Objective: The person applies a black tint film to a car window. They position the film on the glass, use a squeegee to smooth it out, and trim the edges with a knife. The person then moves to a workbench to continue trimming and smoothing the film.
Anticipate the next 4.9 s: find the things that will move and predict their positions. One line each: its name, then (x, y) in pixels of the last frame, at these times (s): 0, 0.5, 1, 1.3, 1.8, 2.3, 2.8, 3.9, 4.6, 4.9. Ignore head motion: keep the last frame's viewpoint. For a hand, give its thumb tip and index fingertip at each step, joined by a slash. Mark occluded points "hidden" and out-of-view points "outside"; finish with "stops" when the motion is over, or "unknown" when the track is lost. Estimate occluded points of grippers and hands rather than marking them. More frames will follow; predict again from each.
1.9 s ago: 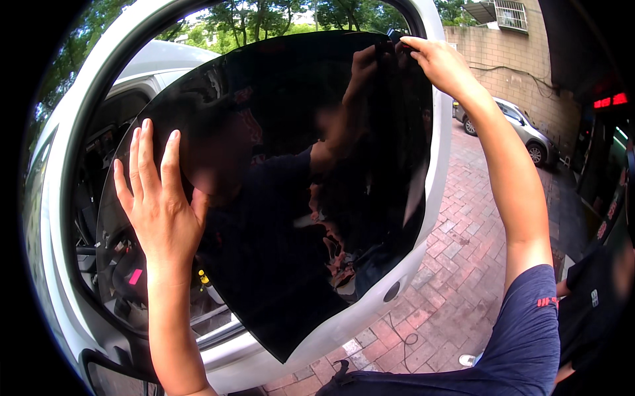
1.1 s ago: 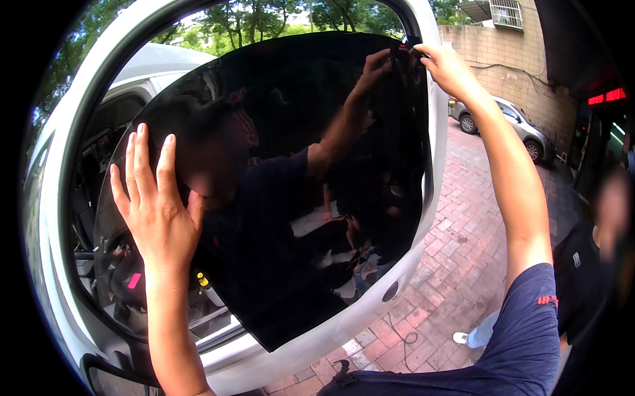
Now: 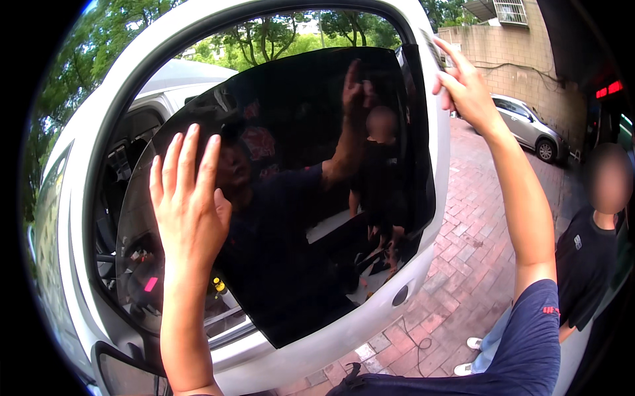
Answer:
cut sheet of black tint film: (310, 186) (315, 184) (312, 189) (308, 193) (304, 197) (305, 204) (306, 201) (312, 190) (347, 166) (342, 172)
slim utility knife: (438, 54) (396, 64) (389, 64) (372, 62) (282, 35) (173, 118) (181, 109) (393, 46) (444, 57) (424, 56)
left hand: (210, 191)/(214, 139) (236, 175)/(230, 124) (240, 182)/(225, 132) (230, 179)/(219, 140) (230, 180)/(203, 135) (228, 187)/(196, 142) (226, 189)/(195, 143) (215, 194)/(189, 147) (405, 67)/(387, 47) (382, 40)/(381, 38)
right hand: (445, 74)/(438, 44) (391, 50)/(386, 48) (379, 48)/(375, 47) (362, 46)/(357, 47) (294, 55)/(283, 34) (195, 120)/(186, 112) (208, 108)/(202, 104) (406, 49)/(394, 42) (449, 65)/(443, 52) (447, 74)/(438, 65)

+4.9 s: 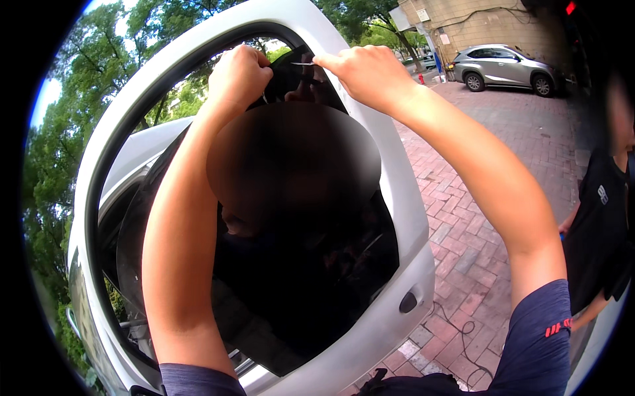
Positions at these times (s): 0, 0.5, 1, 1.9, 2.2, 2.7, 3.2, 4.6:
cut sheet of black tint film: (278, 218) (275, 218) (279, 218) (266, 225) (272, 225) (283, 275) (392, 361) (529, 202)
slim utility knife: (310, 63) (296, 67) (296, 68) (317, 58) (301, 53) hidden hidden (560, 161)
narrow scrap strip of tint film: hidden (285, 62) (283, 67) (250, 40) (368, 298) (390, 385) outside hidden
left hand: (264, 70)/(265, 67) (268, 66)/(264, 62) (269, 66)/(264, 63) (247, 47)/(244, 47) (394, 342)/(395, 337) outside (295, 380)/(253, 368) (505, 186)/(502, 186)
right hand: (346, 68)/(331, 64) (325, 68)/(314, 66) (322, 66)/(308, 62) (341, 68)/(335, 58) (301, 77)/(306, 61) (305, 71)/(312, 60) (533, 40)/(535, 39) (556, 165)/(559, 165)

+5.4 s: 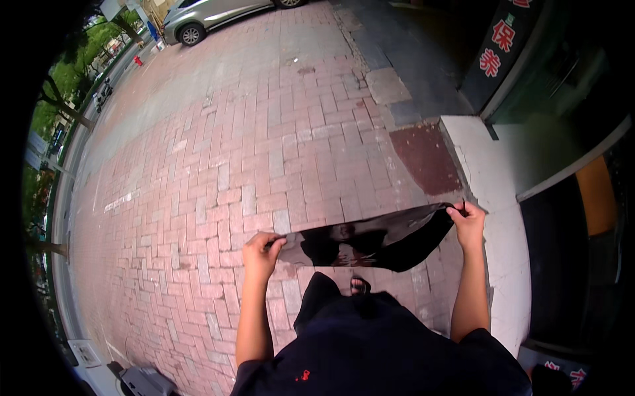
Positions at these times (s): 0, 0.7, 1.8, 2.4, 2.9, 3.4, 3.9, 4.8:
cut sheet of black tint film: (367, 241) (338, 79) (318, 5) outside outside outside outside outside
slim utility knife: (463, 208) (394, 48) outside outside outside outside outside outside
left hand: (281, 242)/(277, 239) (294, 50)/(292, 50) outside outside outside outside outside outside
right hand: (449, 211)/(452, 212) (388, 50)/(391, 50) outside outside outside outside outside outside

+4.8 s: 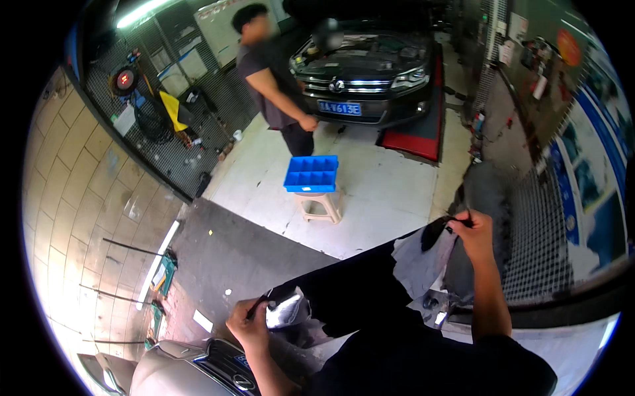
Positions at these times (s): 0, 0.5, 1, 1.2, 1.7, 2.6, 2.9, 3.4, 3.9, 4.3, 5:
cut sheet of black tint film: (362, 285) (249, 169) (206, 126) (206, 113) (221, 79) (262, 44) (274, 35) (295, 23) (316, 14) (331, 11) (347, 7)
slim utility knife: (468, 219) (331, 126) (252, 94) (249, 85) (252, 63) (284, 39) (294, 30) (312, 20) (332, 12) (347, 4) (361, 4)
left hand: (266, 301)/(260, 300) (193, 193)/(190, 190) (176, 148)/(174, 146) (180, 130)/(179, 128) (200, 88)/(198, 87) (247, 45)/(247, 45) (260, 37)/(260, 37) (285, 23)/(285, 22) (306, 14)/(306, 13) (325, 6)/(324, 6) (340, 3)/(340, 3)
right hand: (454, 225)/(458, 224) (315, 135)/(319, 133) (246, 99)/(248, 99) (244, 90)/(245, 89) (248, 66)/(249, 66) (282, 40)/(282, 40) (292, 32)/(292, 32) (311, 21)/(311, 21) (330, 12)/(330, 12) (345, 5)/(346, 6) (360, 5)/(360, 5)

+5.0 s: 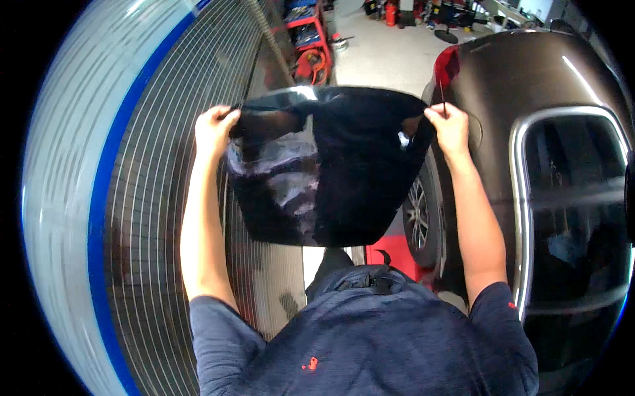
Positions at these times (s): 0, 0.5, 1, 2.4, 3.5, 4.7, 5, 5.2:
cut sheet of black tint film: (327, 163) (348, 51) (385, 1) outside (524, 5) (558, 28) (564, 33) (568, 35)
slim utility knife: (444, 109) (429, 58) (441, 20) (510, 6) (543, 17) (572, 40) (578, 45) (581, 47)
left hand: (237, 114)/(233, 113) (291, 40)/(289, 38) outside outside outside (554, 21)/(554, 21) (561, 26)/(561, 26) (564, 28)/(564, 28)
right hand: (427, 112)/(430, 113) (416, 57)/(418, 58) (433, 17)/(434, 20) (508, 6)/(508, 6) (541, 17)/(541, 17) (571, 39)/(571, 40) (577, 44)/(577, 45) (579, 46)/(580, 47)

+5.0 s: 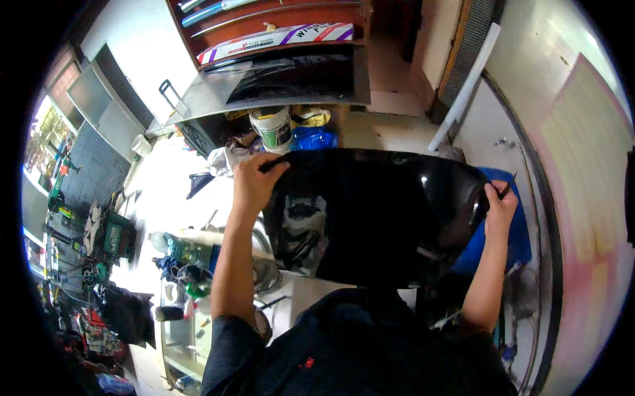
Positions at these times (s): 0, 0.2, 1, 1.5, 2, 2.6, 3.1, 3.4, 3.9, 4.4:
cut sheet of black tint film: (369, 216) (358, 143) (324, 54) (323, 80) (326, 101) (322, 75) (321, 59) (316, 76) (317, 82) (314, 88)
slim utility knife: (506, 189) (469, 113) (387, 23) (370, 53) (373, 85) (377, 65) (379, 52) (366, 68) (360, 73) (363, 75)
left hand: (283, 166)/(275, 158) (284, 108)/(277, 104) (294, 30)/(290, 28) (283, 85)/(273, 82) (288, 127)/(281, 137) (277, 88)/(274, 93) (274, 68)/(271, 73) (275, 84)/(271, 90) (274, 93)/(270, 99) (273, 104)/(269, 109)
right hand: (488, 183)/(489, 182) (453, 113)/(455, 113) (380, 28)/(383, 30) (366, 55)/(368, 57) (366, 88)/(369, 89) (369, 67)/(372, 68) (367, 54)/(376, 58) (357, 66)/(364, 70) (353, 71)/(360, 74) (355, 76)/(360, 79)

